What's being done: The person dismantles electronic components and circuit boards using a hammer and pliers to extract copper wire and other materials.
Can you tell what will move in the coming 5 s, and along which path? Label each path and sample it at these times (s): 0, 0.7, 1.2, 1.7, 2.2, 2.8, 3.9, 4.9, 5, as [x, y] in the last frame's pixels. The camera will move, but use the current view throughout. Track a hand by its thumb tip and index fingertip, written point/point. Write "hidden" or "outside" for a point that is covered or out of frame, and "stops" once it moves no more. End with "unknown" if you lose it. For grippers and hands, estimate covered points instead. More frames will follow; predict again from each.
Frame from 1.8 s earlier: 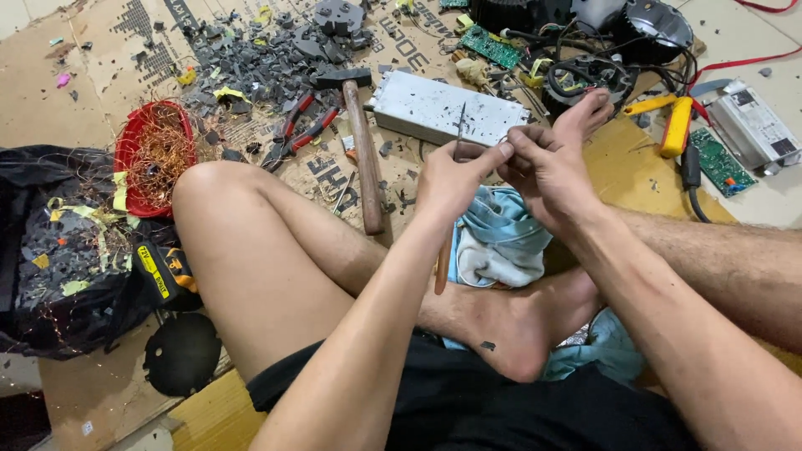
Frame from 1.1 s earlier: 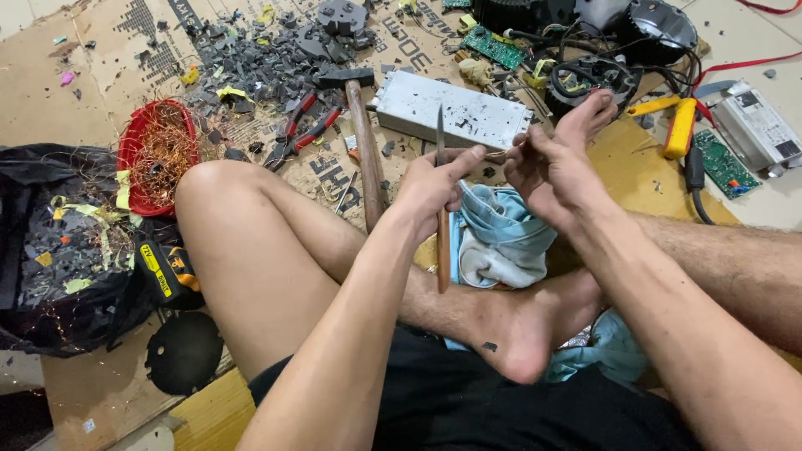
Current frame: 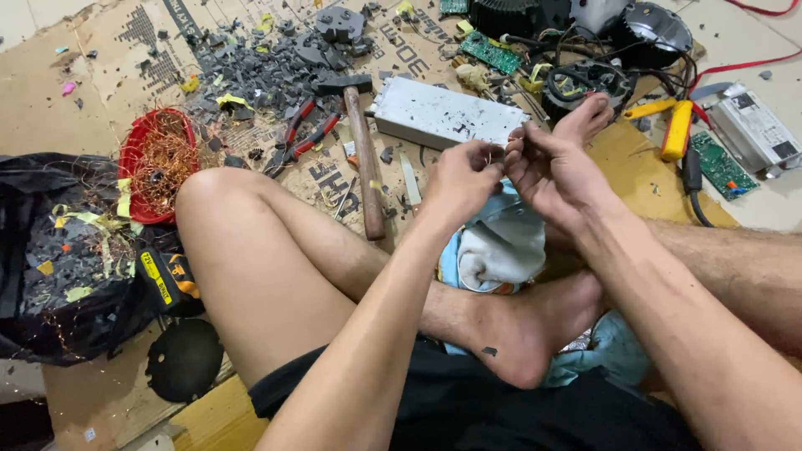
small copper wire coil: [497, 155] [475, 157] [459, 159] [457, 149] [512, 155] [503, 144] hidden [489, 162] [491, 164]
left hand: [501, 170]/[502, 153] [467, 162]/[459, 157] [453, 151]/[445, 146] [436, 149]/[431, 143] [512, 173]/[506, 152] [460, 148]/[466, 163] [463, 166]/[471, 164] [469, 182]/[467, 172] [476, 188]/[475, 173]
right hand: [535, 123]/[528, 129] [463, 160]/[462, 148] [482, 163]/[484, 184] [537, 119]/[549, 132] [546, 106]/[559, 123] [581, 101]/[593, 120] [465, 172]/[470, 139] [511, 136]/[512, 146] [510, 138]/[512, 148]

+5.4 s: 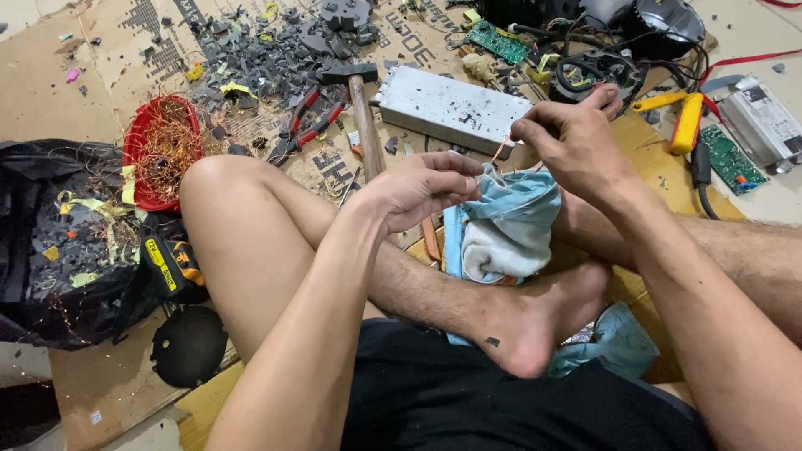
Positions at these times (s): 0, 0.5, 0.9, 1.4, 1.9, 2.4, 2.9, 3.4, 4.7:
small copper wire coil: [494, 155] [498, 150] [485, 161] [468, 174] [475, 155] [463, 154] [478, 150] [460, 151] [470, 148]
left hand: [474, 186]/[479, 169] [468, 185]/[469, 176] [466, 173]/[466, 163] [468, 170]/[462, 157] [454, 168]/[455, 169] [451, 139]/[457, 144] [463, 149]/[462, 150] [437, 142]/[437, 148] [459, 151]/[462, 144]
right hand: [521, 126]/[518, 135] [529, 115]/[527, 125] [471, 182]/[446, 136] [483, 160]/[484, 162] [505, 132]/[505, 134] [511, 140]/[511, 110] [469, 161]/[474, 155] [491, 147]/[501, 149] [465, 170]/[473, 106]

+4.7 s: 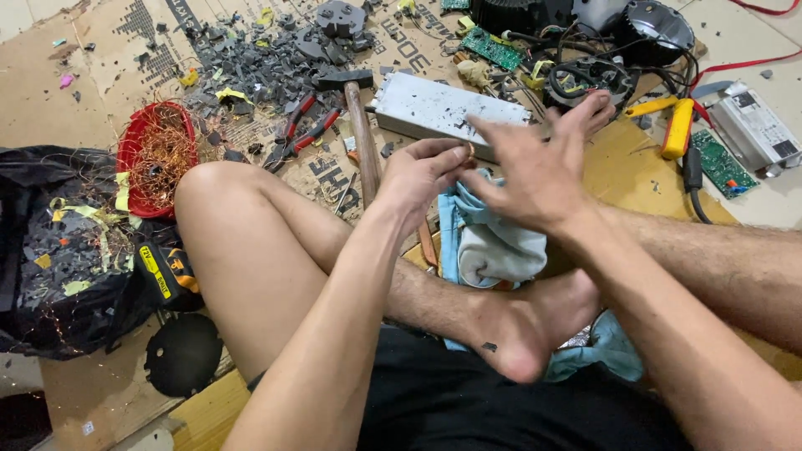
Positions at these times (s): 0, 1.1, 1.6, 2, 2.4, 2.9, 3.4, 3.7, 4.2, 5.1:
small copper wire coil: [469, 150] [477, 151] [537, 163] [527, 175] [574, 134] [630, 113] [677, 66] [701, 57] [424, 142] hidden
light blue and white cloth: [493, 238] [493, 238] [493, 238] [493, 238] [493, 238] [493, 238] [493, 238] [493, 238] [493, 238] [484, 214]
left hand: [459, 153]/[461, 147] [446, 151]/[434, 148] [409, 151]/[431, 150] [421, 166]/[430, 150] [434, 170]/[430, 156] [419, 160]/[421, 160] [419, 165]/[430, 167] [445, 151]/[456, 148] [406, 150]/[414, 147] [181, 108]/[173, 111]
right hand: [464, 172]/[473, 109] [494, 146]/[501, 147] [541, 124]/[542, 142] [513, 189]/[530, 167] [550, 134]/[562, 129] [664, 58]/[670, 84] [677, 49]/[683, 43] outside [426, 143]/[427, 139] [483, 189]/[493, 185]

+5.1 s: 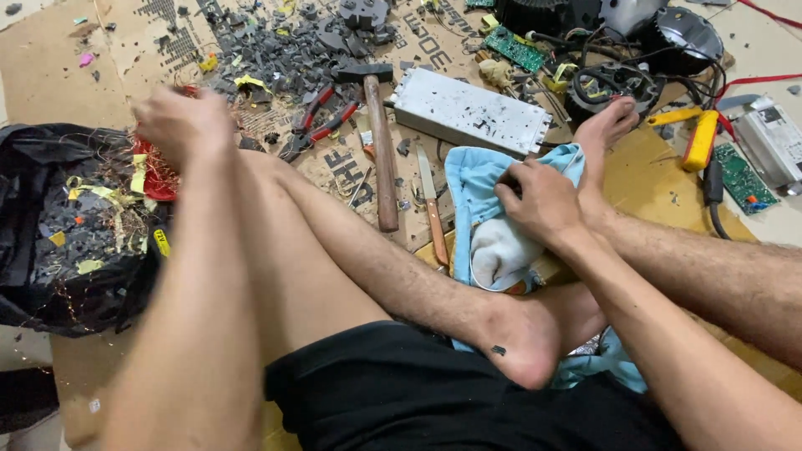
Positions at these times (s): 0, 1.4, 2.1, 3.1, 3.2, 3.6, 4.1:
wooden-handled knife: [431, 205] [355, 151] [343, 160] stops
light blue and white cloth: [504, 215] [501, 209] [540, 269] [519, 250] stops
round black housing with circuit board: [612, 90] [608, 86] [457, 145] [491, 112] [482, 112] [469, 131] [585, 83]
wooden-handled hammer: [382, 143] [382, 143] [382, 143] [378, 136] [378, 134] [372, 142] [306, 112]
left hand: [201, 98]/[192, 100] [381, 159]/[364, 146] [541, 297]/[531, 278] [405, 203]/[395, 185] [400, 208]/[394, 186] [382, 196]/[358, 165] [301, 141]/[296, 124]
right hand: [501, 189]/[510, 186] [630, 93]/[617, 105] [601, 104]/[587, 91] [484, 106]/[523, 90] [464, 119]/[503, 93] [464, 147]/[484, 112] [623, 89]/[588, 90]

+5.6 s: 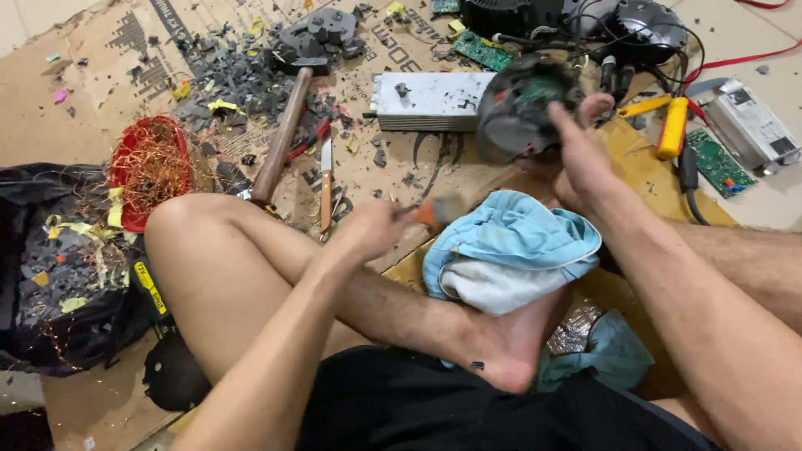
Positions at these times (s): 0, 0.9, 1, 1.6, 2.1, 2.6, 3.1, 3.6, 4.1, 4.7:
wooden-handled knife: [326, 183] [326, 183] [326, 183] [326, 183] [327, 169] [365, 189] [369, 177] stops
round black housing with circuit board: [529, 110] [464, 168] [460, 167] [478, 149] [464, 154] [467, 155] [466, 155] [468, 156] [463, 158] [460, 174]
orange-handled paintbrush: [426, 214] [321, 160] [379, 155] [250, 146] [269, 131] stops
blue-handled screwdriver: hidden hidden hidden hidden hidden hidden hidden [327, 193] [343, 190] [362, 188]
left hand: [411, 217]/[403, 230] [321, 162]/[319, 188] [370, 170]/[374, 186] [304, 157]/[270, 140] [338, 195]/[333, 184] [347, 191]/[346, 196] [341, 230]/[323, 222] [339, 183]/[334, 183] [346, 209]/[348, 192] [391, 157]/[381, 149]
right hand: [544, 92]/[558, 96] [467, 143]/[494, 149] [456, 156]/[483, 159] [481, 152]/[512, 134] [469, 154]/[496, 133] [474, 149]/[497, 128] [466, 163]/[501, 139] [467, 166]/[501, 147] [454, 170]/[487, 137] [463, 177]/[483, 142]

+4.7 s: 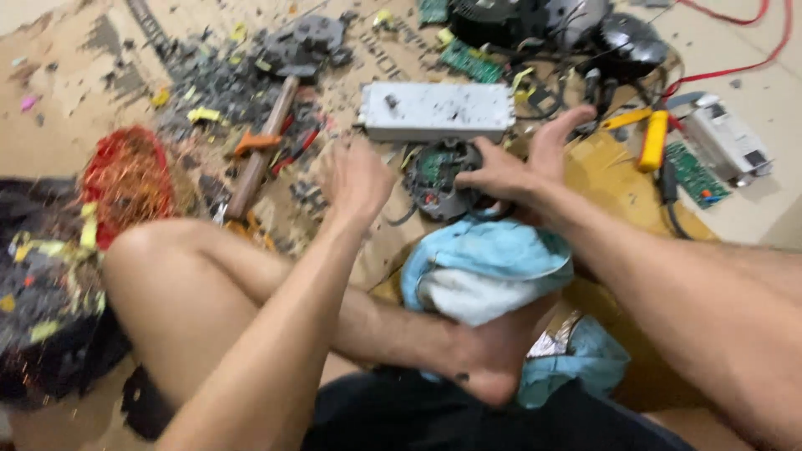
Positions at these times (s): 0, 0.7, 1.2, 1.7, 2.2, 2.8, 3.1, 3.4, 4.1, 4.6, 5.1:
round black housing with circuit board: [444, 179] [442, 173] [439, 181] [435, 190] [442, 187] [438, 199] [445, 191] [441, 195] [436, 197] [440, 196] [442, 188]
blue-handled screwdriver: [329, 211] [351, 210] stops
yellowish-handled screwdriver: hidden [461, 73] hidden hidden hidden hidden hidden hidden hidden [427, 217] [419, 188]
left hand: [373, 164]/[364, 155] [442, 77]/[428, 55] [408, 206]/[402, 206] [411, 217]/[396, 219] [411, 218]/[409, 207] [400, 214]/[404, 207] [419, 207]/[422, 200] [410, 197]/[409, 196] [405, 209]/[413, 204] [428, 223]/[433, 221] [423, 201]/[417, 188]
right hand: [447, 183]/[465, 148] [461, 183]/[473, 157] [446, 183]/[459, 151] [440, 194]/[453, 155] [448, 192]/[449, 153] [440, 194]/[433, 168] [447, 179]/[450, 160] [434, 184]/[439, 163] [440, 191]/[435, 162] [439, 186]/[448, 167] [447, 192]/[462, 165]

